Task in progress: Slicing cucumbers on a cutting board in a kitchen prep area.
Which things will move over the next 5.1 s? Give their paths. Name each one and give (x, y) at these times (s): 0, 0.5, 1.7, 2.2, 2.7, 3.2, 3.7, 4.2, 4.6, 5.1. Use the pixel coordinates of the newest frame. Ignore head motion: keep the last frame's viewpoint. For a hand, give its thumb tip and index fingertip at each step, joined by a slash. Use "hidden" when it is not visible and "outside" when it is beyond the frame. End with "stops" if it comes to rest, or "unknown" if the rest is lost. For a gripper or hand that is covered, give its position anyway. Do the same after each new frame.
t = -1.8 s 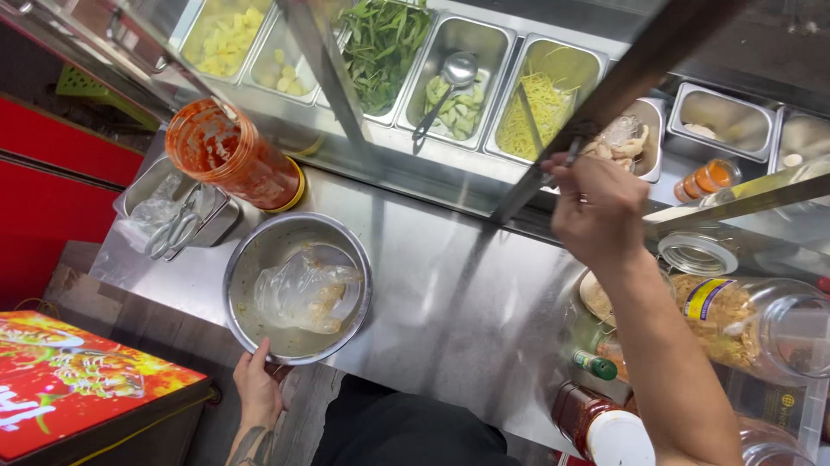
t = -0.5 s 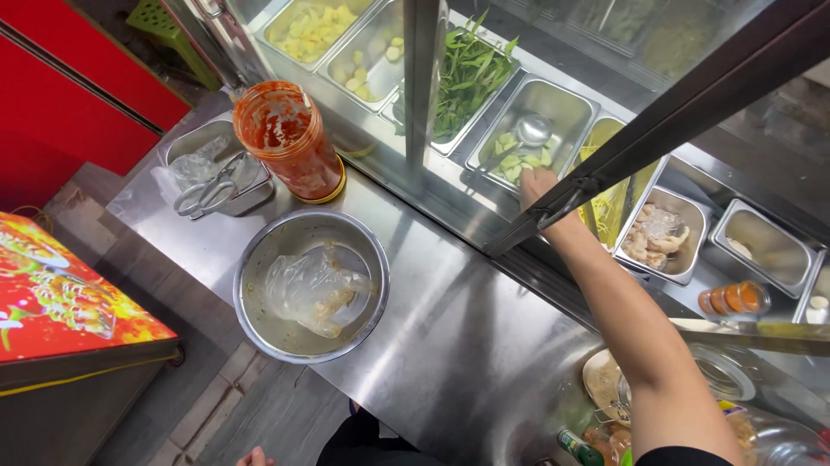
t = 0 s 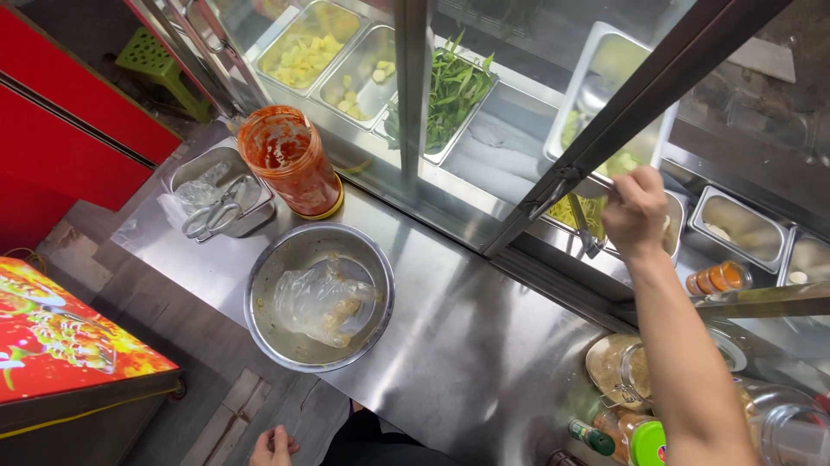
rectangular steel pan of cucumber slices: (612, 106) (627, 248) outside outside outside outside hidden hidden hidden hidden
left hand: (278, 425)/(278, 429) (273, 448)/(258, 439) outside outside outside outside outside outside outside outside
right hand: (617, 186)/(610, 185) (658, 324)/(656, 325) outside outside outside unknown

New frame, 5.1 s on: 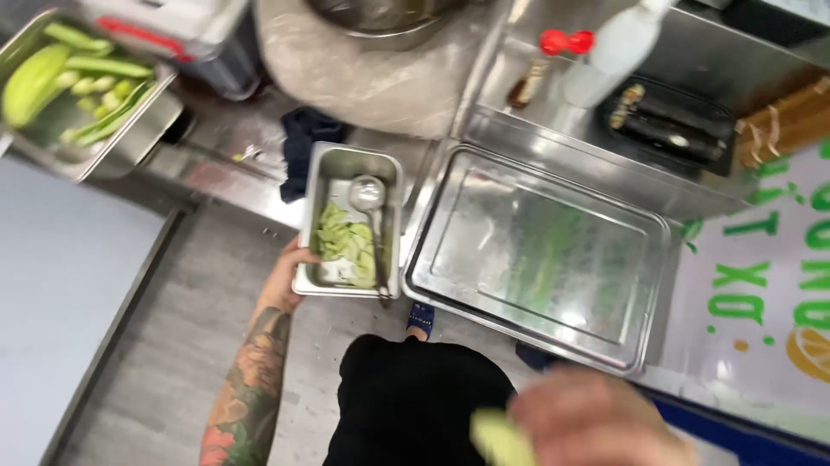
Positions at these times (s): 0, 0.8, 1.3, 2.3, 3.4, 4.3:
rectangular steel pan of cucumber slices: (350, 220) (402, 232) (447, 221) stops
large shallow steel tray: (538, 256) (562, 232) (578, 234) (610, 301) (635, 288) (635, 288)
white cutting board: (162, 13) (162, 13) (162, 13) (162, 13) (162, 13) (255, 18)
left hand: (314, 257)/(324, 231) (290, 225)/(306, 222) (324, 312)/(330, 311) (473, 326)/(475, 316) (316, 94)/(311, 81) (317, 128)/(296, 106)
right hand: outside/(551, 451) (561, 310)/(577, 315) (596, 274)/(610, 272) (619, 370)/(610, 363) (492, 235)/(504, 214) (343, 35)/(346, 37)

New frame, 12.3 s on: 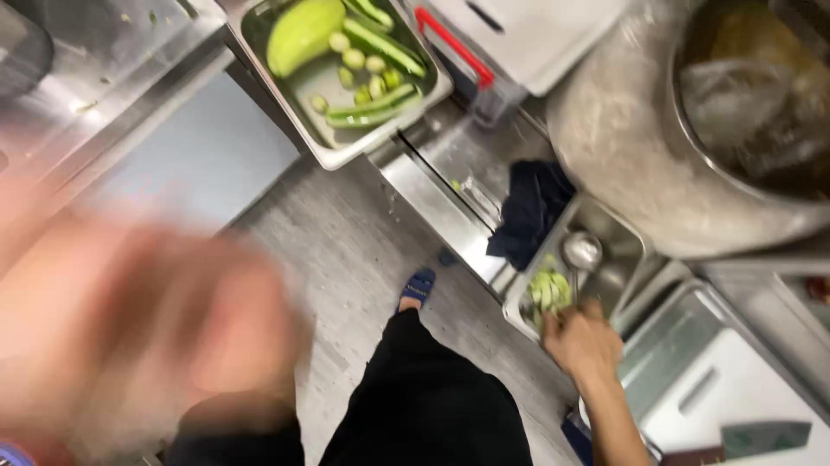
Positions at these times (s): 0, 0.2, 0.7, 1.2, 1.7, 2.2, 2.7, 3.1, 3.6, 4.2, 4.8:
steel ladle: (577, 274) (587, 296) (653, 193) outside outside hidden hidden hidden hidden hidden hidden
kitchen knife with a brown handle: (739, 444) (739, 444) (739, 444) (739, 444) (774, 295) (752, 319) outside outside outside (797, 284) (754, 296)
stripe-peeled cucumber: (373, 110) (373, 110) (420, 85) (330, 35) (820, 254) outside outside outside outside outside outside
right hand: (549, 314)/(557, 311) (582, 360)/(591, 338) (626, 266)/(647, 243) (494, 17)/outside (703, 294)/(749, 303) (702, 336)/(711, 333) (790, 344)/(819, 340) (787, 349)/(811, 343) (764, 347)/(785, 343) (719, 337)/(736, 339) (686, 341)/(708, 328)

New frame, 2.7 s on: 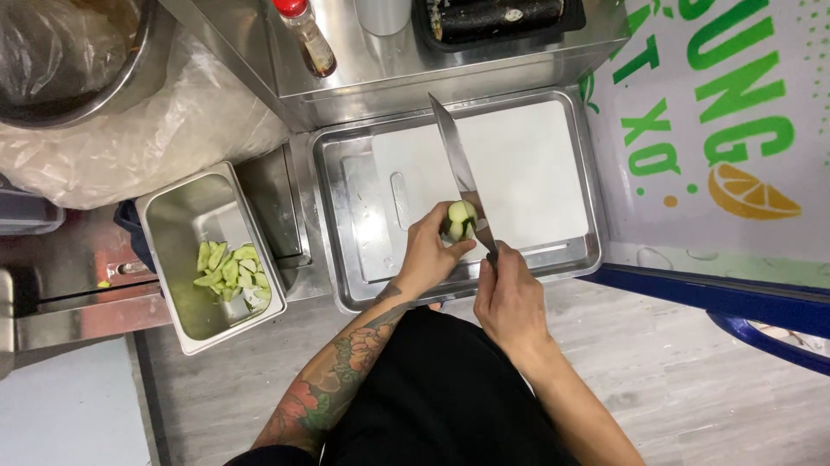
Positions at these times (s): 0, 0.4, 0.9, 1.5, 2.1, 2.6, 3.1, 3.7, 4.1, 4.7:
kitchen knife with a brown handle: (467, 188) (462, 187) (463, 188) (457, 212) (456, 237) (538, 231) (509, 211) (494, 197) (489, 187) (496, 176)
stripe-peeled cucumber: (459, 221) (463, 218) (473, 212) (476, 211) (469, 188) (461, 226) (482, 216) (482, 235) (474, 232) (477, 227)
left hand: (473, 242)/(460, 209) (471, 242)/(456, 205) (462, 238)/(449, 217) (459, 237)/(442, 217) (465, 196)/(432, 172) (478, 235)/(458, 208) (457, 244)/(436, 226) (452, 269)/(439, 224) (457, 265)/(439, 231) (452, 253)/(438, 226)
right hand: (485, 263)/(498, 242) (485, 269)/(497, 249) (485, 272)/(497, 256) (467, 284)/(485, 272) (467, 298)/(476, 273) (551, 290)/(558, 280) (520, 268)/(524, 255) (500, 257)/(509, 239) (495, 245)/(503, 229) (495, 239)/(503, 238)

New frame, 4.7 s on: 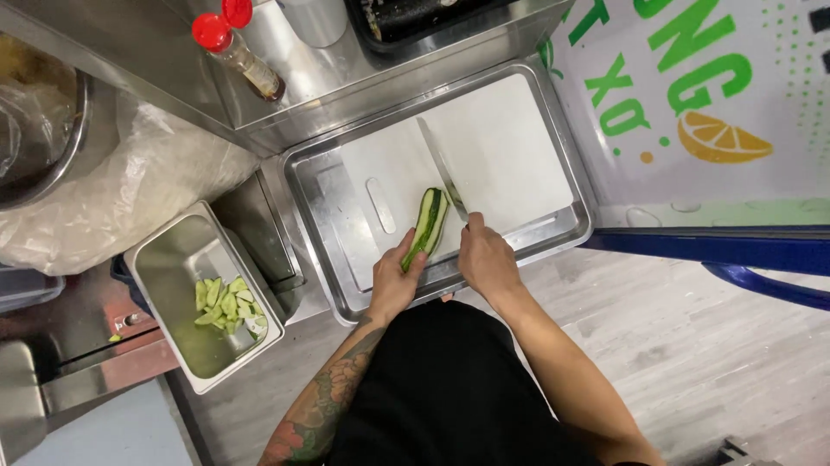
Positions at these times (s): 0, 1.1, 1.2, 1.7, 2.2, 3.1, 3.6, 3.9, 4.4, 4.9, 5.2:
kitchen knife with a brown handle: (446, 176) (449, 181) (445, 177) (450, 186) (456, 181) (446, 180) (438, 187) (437, 185) (436, 194) (440, 187) (433, 191)
left hand: (425, 255)/(411, 230) (428, 253)/(418, 228) (429, 254)/(420, 229) (428, 253)/(419, 227) (430, 250)/(421, 225) (434, 247)/(425, 222) (433, 243)/(424, 221) (433, 242)/(424, 218) (431, 236)/(423, 215) stops

